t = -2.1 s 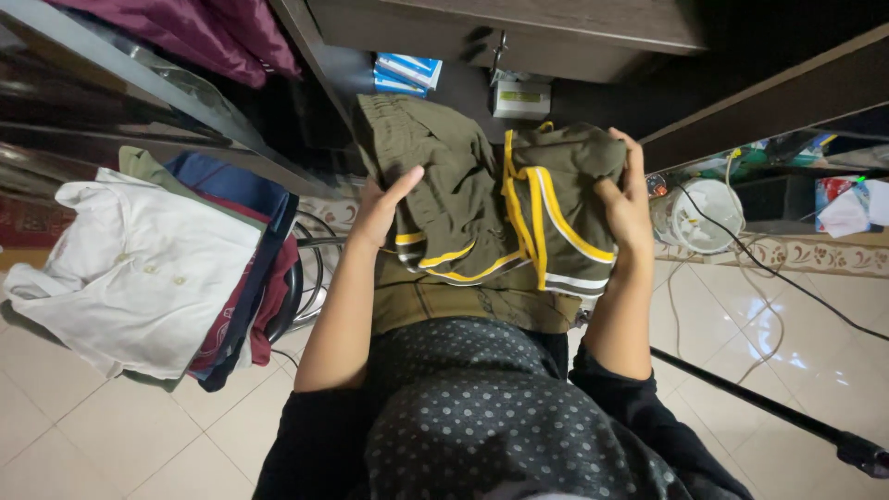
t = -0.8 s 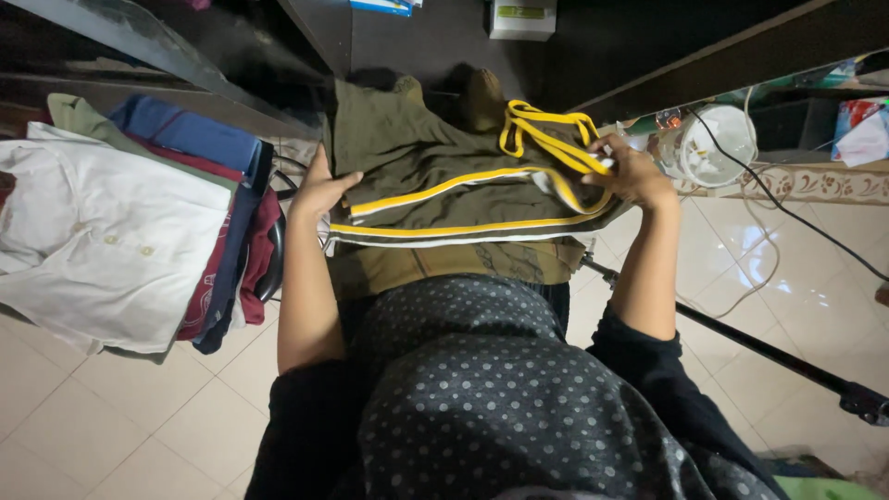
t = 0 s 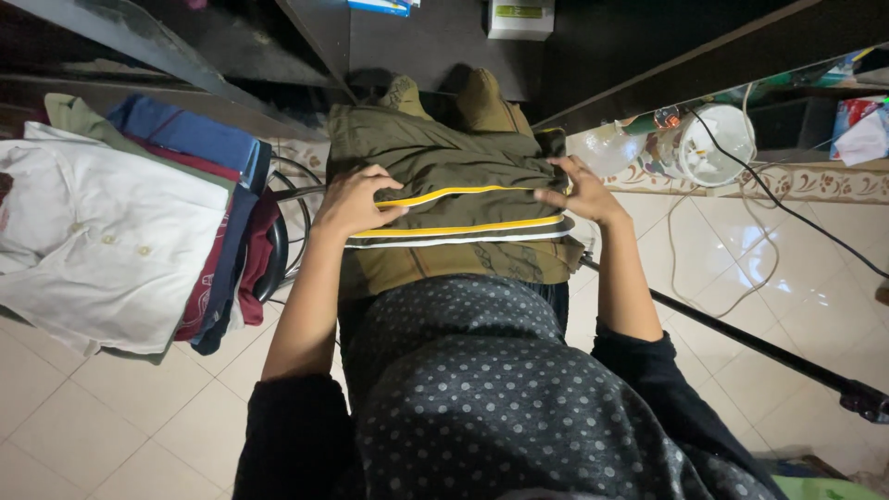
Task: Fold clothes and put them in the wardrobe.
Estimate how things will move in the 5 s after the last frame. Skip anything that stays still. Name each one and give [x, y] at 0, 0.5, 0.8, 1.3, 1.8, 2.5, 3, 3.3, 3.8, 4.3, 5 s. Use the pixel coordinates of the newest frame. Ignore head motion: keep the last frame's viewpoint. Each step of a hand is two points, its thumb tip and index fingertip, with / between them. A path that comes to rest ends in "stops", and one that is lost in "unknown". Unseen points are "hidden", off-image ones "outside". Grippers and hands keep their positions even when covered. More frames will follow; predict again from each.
olive green shorts with yellow and white stripes: [447, 178] [449, 174] [449, 176] [447, 178] [457, 146] [453, 168] [449, 171] [449, 170] [463, 151] [467, 115] [451, 177]
left hand: [403, 211]/[397, 187] [411, 180]/[398, 145] [390, 207]/[387, 183] [364, 136]/[370, 130] [394, 54]/[382, 16] [368, 238]/[371, 225] [373, 240]/[371, 219] [370, 246]/[369, 221] [366, 192]/[355, 171] [344, 146]/[348, 134] [400, 189]/[401, 168]
right hand: [542, 196]/[547, 161] [531, 145]/[546, 105] [534, 198]/[538, 168] [575, 170]/[574, 151] [630, 128]/[646, 118] [571, 238]/[576, 224] [568, 226]/[576, 214] [580, 214]/[583, 201] [599, 184]/[617, 170] [673, 183]/[678, 180] [552, 208]/[567, 169]

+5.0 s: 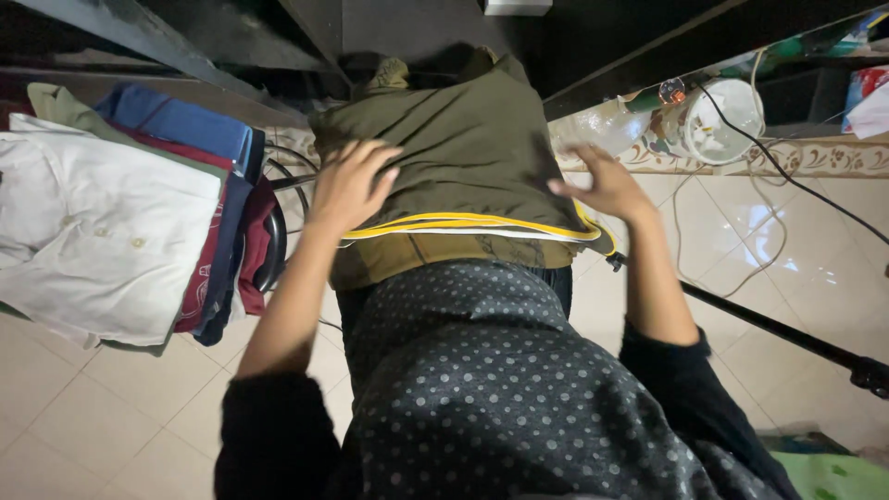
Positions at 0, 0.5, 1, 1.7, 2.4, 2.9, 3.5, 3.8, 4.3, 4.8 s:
olive green shorts with yellow and white stripes: [447, 160] [447, 147] [446, 157] [450, 156] [441, 172] [450, 182] [450, 188] [448, 190] [448, 187] [438, 178]
left hand: [395, 172]/[395, 151] [395, 137]/[389, 107] [454, 137]/[448, 104] [417, 104]/[409, 75] [438, 120]/[446, 104] [440, 127]/[445, 119] [484, 164]/[495, 141] [495, 171]/[508, 162] [478, 167]/[480, 154] [390, 138]/[388, 110]
right hand: [551, 190]/[567, 149] [506, 150]/[518, 119] [464, 144]/[465, 109] [511, 112]/[513, 86] [475, 122]/[463, 100] [540, 138]/[534, 117] [541, 187]/[538, 162] [549, 188]/[552, 164] [567, 182]/[567, 163] [493, 150]/[496, 123]

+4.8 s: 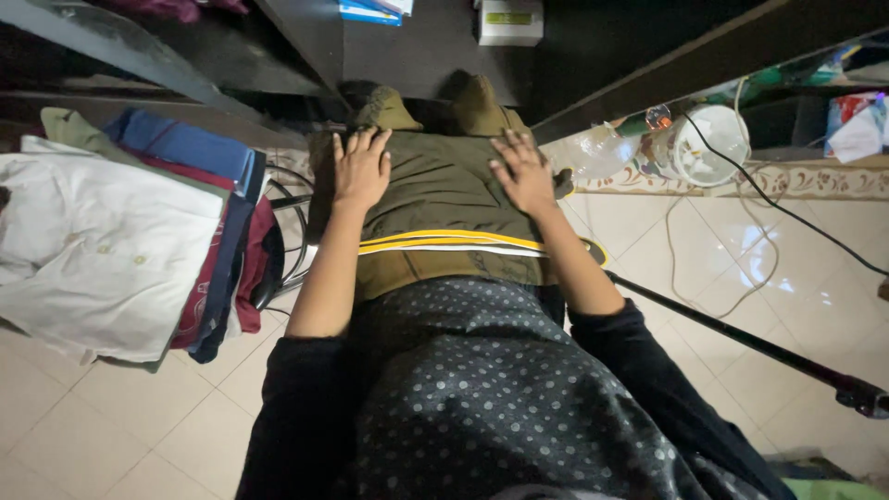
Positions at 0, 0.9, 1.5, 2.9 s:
olive green shorts with yellow and white stripes: [438, 192] [420, 180] [422, 181] [457, 202]
left hand: [390, 153]/[389, 127] [362, 152]/[351, 129] [338, 169]/[338, 153] [410, 146]/[379, 113]
right hand: [491, 165]/[494, 138] [434, 150]/[427, 138] [432, 168]/[423, 155] [531, 163]/[537, 153]

